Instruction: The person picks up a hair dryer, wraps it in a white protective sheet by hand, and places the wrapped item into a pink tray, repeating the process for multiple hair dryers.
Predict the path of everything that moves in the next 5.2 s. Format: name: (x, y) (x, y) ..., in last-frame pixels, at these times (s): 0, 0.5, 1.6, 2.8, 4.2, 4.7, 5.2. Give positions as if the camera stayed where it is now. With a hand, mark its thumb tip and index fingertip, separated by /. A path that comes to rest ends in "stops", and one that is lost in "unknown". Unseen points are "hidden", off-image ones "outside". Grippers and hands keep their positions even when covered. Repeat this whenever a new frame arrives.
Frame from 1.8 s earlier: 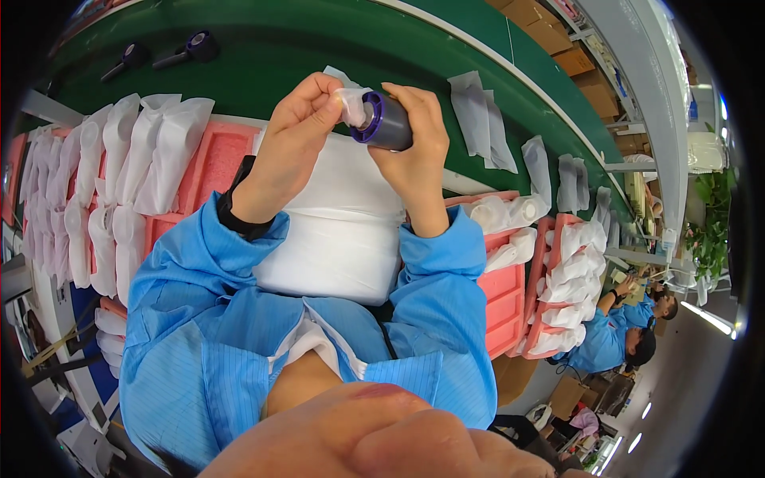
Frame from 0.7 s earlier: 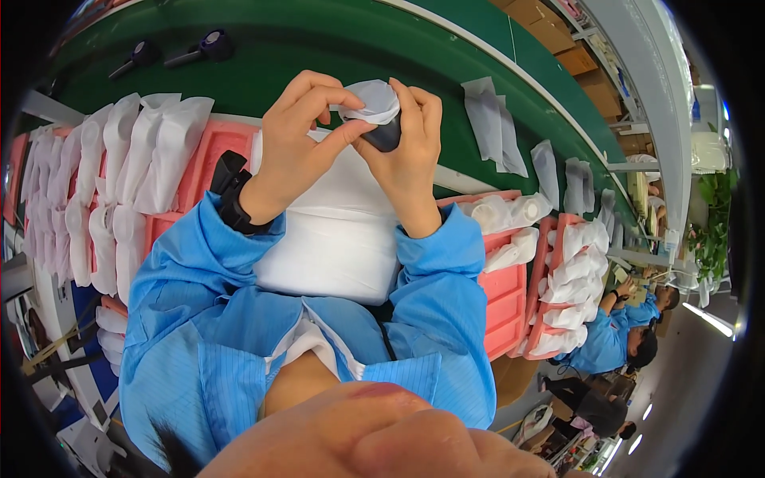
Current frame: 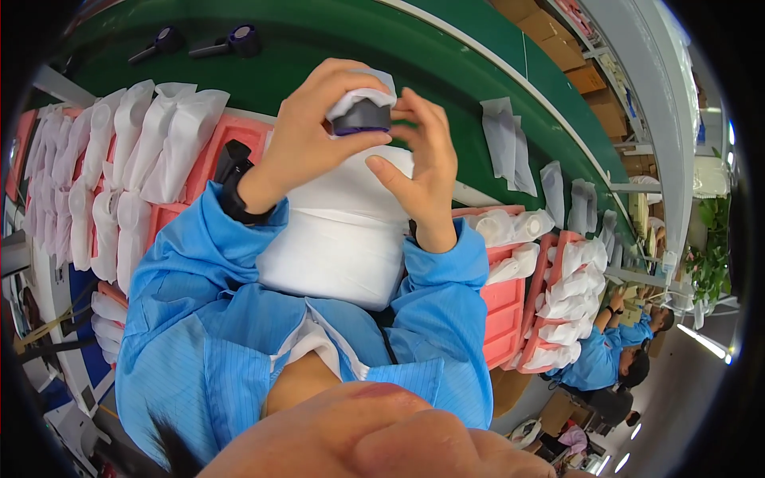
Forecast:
gray and purple hair dryer: (362, 111) (357, 102) (445, 124) stops
gray and purple hair dryer: (235, 43) (235, 43) (382, 110) (454, 131) (396, 116) (319, 102) (300, 87)
white protective sleeve: (366, 91) (372, 93) (445, 124) stops
white protective sleeve: hidden hidden hidden (368, 187) (378, 102) (310, 80) (291, 86)
left hand: (374, 129)/(384, 94) (372, 125)/(356, 94) (389, 125)/(387, 82) (388, 174)/(383, 164) (389, 155)/(404, 129) (363, 144)/(370, 96) (365, 110)/(355, 100)
right hand: (368, 148)/(405, 88) (376, 139)/(392, 113) (378, 126)/(403, 88) (438, 143)/(478, 105) (389, 131)/(428, 93) (357, 154)/(368, 118) (374, 139)/(386, 111)

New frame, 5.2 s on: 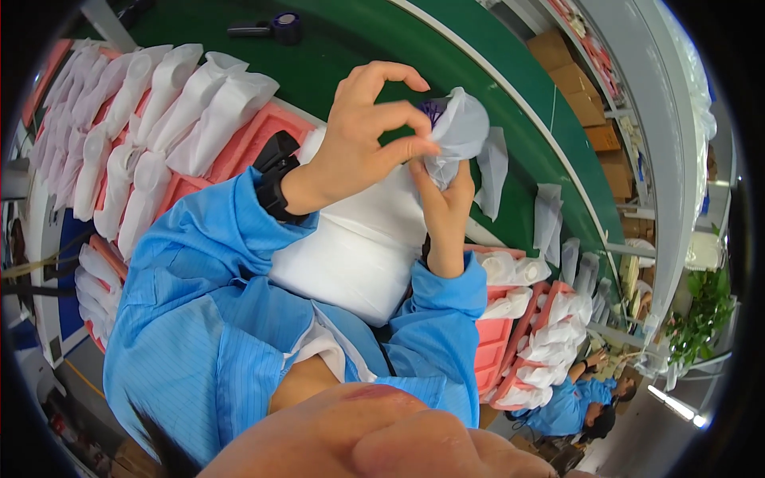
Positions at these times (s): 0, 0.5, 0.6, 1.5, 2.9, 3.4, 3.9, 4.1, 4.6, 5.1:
gray and purple hair dryer: (452, 129) (475, 124) (539, 195) stops
gray and purple hair dryer: (277, 29) (277, 29) (269, 31) (467, 149) (484, 187) (447, 172) (447, 148) (422, 133) (458, 144) (438, 141)
white protective sleeve: (459, 131) (475, 124) (539, 195) stops
white protective sleeve: hidden (372, 185) (372, 185) (372, 185) (414, 154) (409, 129) (429, 131) (415, 111) (457, 139) (435, 134)
left hand: (420, 138)/(413, 126) (332, 30)/(308, 2) (325, 36)/(303, 6) (441, 162)/(436, 113) (426, 145)/(423, 144) (427, 174)/(445, 160) (427, 171)/(456, 142) (414, 162)/(436, 126) (432, 166)/(428, 120) (423, 164)/(413, 122)
right hand: (413, 164)/(430, 141) (464, 153)/(482, 132) (463, 152)/(479, 128) (428, 149)/(461, 130) (455, 200)/(485, 161) (414, 171)/(456, 122) (422, 167)/(466, 139) (404, 170)/(447, 135) (429, 164)/(457, 147) (421, 164)/(449, 147)

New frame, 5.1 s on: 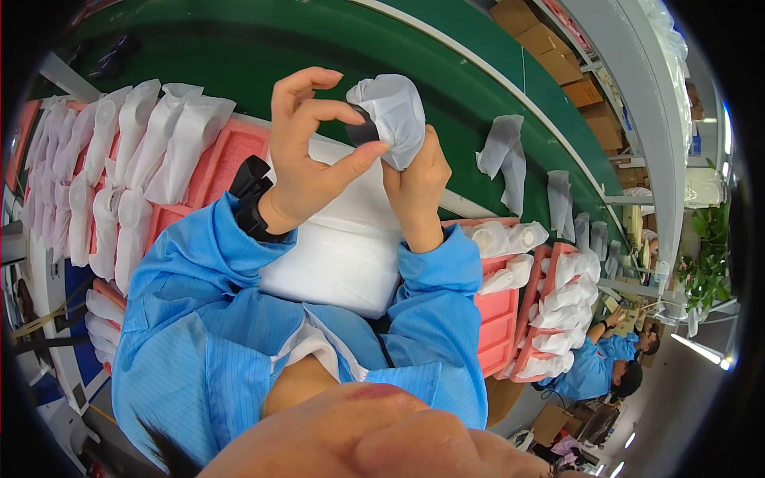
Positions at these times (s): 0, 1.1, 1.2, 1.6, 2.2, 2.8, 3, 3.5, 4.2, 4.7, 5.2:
gray and purple hair dryer: (385, 121) (403, 111) (389, 107) (420, 102) (460, 117) stops
gray and purple hair dryer: (117, 55) (117, 55) (117, 55) hidden hidden (146, 50) (165, 60) (395, 147) (453, 124) (447, 131) (476, 156)
white protective sleeve: (394, 116) (406, 109) (396, 106) (427, 103) (456, 116) stops
white protective sleeve: hidden hidden hidden (339, 189) (339, 189) (339, 189) (339, 189) (339, 189) (339, 189) (369, 193) (360, 160)
left hand: (377, 147)/(354, 107) (378, 136)/(358, 127) (369, 118)/(348, 114) (372, 107)/(364, 101) (245, 2)/outside (155, 68)/(139, 49) (175, 71)/(172, 45) (388, 152)/(395, 113) (384, 146)/(379, 139) (389, 184)/(385, 174) (375, 131)/(371, 133)
right hand: (385, 149)/(407, 125) (389, 145)/(414, 124) (382, 147)/(405, 129) (426, 137)/(439, 122) (417, 140)/(417, 120) (407, 140)/(409, 121) (400, 137)/(403, 117) (368, 159)/(394, 116) (424, 137)/(445, 116) (432, 157)/(449, 119) (471, 188)/(484, 137)

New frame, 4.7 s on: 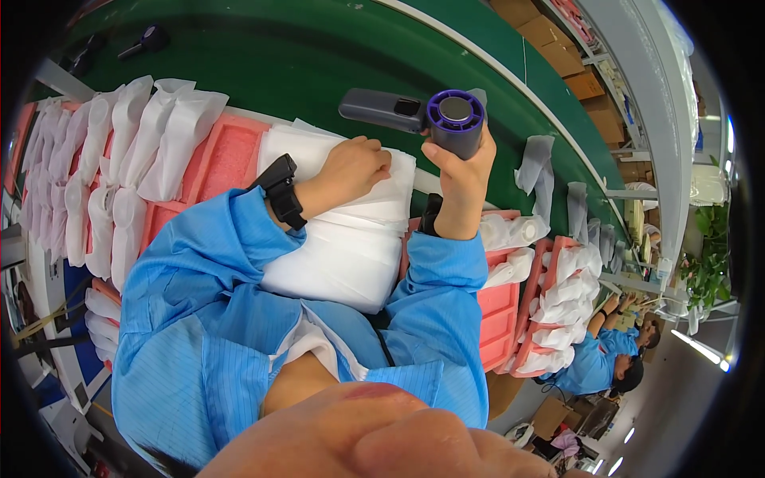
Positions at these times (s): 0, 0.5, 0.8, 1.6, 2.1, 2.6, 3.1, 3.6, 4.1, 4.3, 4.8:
gray and purple hair dryer: (440, 118) (472, 145) (394, 132) (386, 125) (347, 112) (380, 85) (371, 93) (414, 82) (437, 105) stops
gray and purple hair dryer: (148, 41) (148, 41) (148, 41) (148, 41) (148, 41) (148, 41) (148, 41) (148, 41) (191, 45) (280, 54) (421, 111)
white protective sleeve: (365, 185) (352, 151) (361, 105) (378, 110) (350, 92) (394, 87) (377, 92) (411, 82) (435, 103) stops
left hand: (386, 176)/(382, 165) (369, 121)/(365, 124) (358, 96)/(362, 95) (381, 164)/(405, 150) (362, 137)/(379, 96) (369, 123)/(354, 89) (372, 131)/(359, 118) (333, 34)/(327, 19) (213, 46)/(205, 27) (287, 60)/(286, 39) (384, 158)/(382, 134)
right hand: (428, 148)/(446, 108) (469, 179)/(483, 126) (384, 163)/(402, 109) (382, 143)/(403, 101) (359, 158)/(382, 112) (374, 138)/(395, 110) (369, 142)/(392, 119) (410, 129)/(420, 113) (404, 127)/(412, 100) (380, 132)/(399, 98) (399, 122)/(429, 96)

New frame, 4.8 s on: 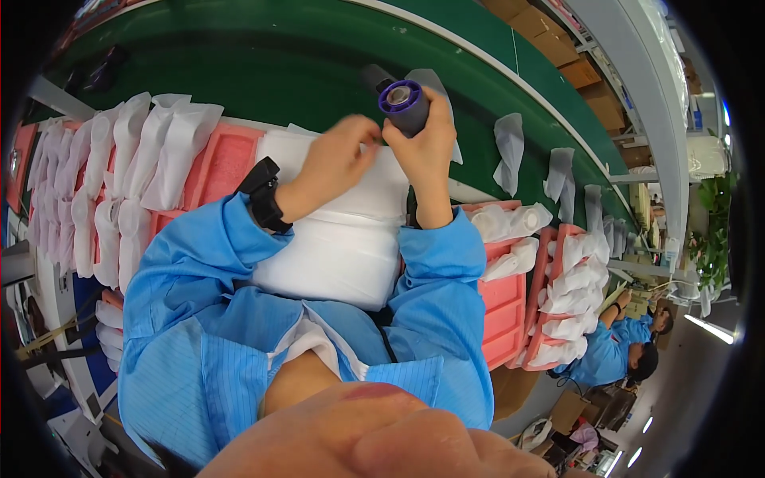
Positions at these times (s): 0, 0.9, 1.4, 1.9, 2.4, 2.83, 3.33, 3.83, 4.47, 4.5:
gray and purple hair dryer: (400, 103) (439, 139) (342, 135) (390, 115) (331, 113) (326, 115) (322, 112) (433, 91) (447, 106) (447, 106)
gray and purple hair dryer: (104, 69) (104, 69) (104, 69) (104, 69) (104, 69) (104, 69) (104, 69) (104, 69) (181, 66) (189, 64)
white protective sleeve: (362, 185) (351, 144) (345, 96) (395, 111) (364, 103) (349, 107) (321, 104) (435, 91) (447, 106) (447, 106)
left hand: (379, 156)/(374, 133) (357, 119)/(354, 121) (337, 111)/(343, 103) (365, 170)/(387, 140) (345, 143)/(344, 86) (350, 136)/(334, 105) (302, 79)/(293, 76) (249, 22)/(237, 11) (185, 81)/(187, 48) (192, 82)/(195, 49)
right hand: (390, 120)/(417, 91) (456, 181)/(463, 122) (365, 160)/(362, 102) (378, 133)/(419, 91) (341, 166)/(351, 123) (361, 144)/(374, 118) (346, 162)/(349, 132) (420, 123)/(423, 95) (386, 127)/(388, 103) (386, 127)/(387, 103)

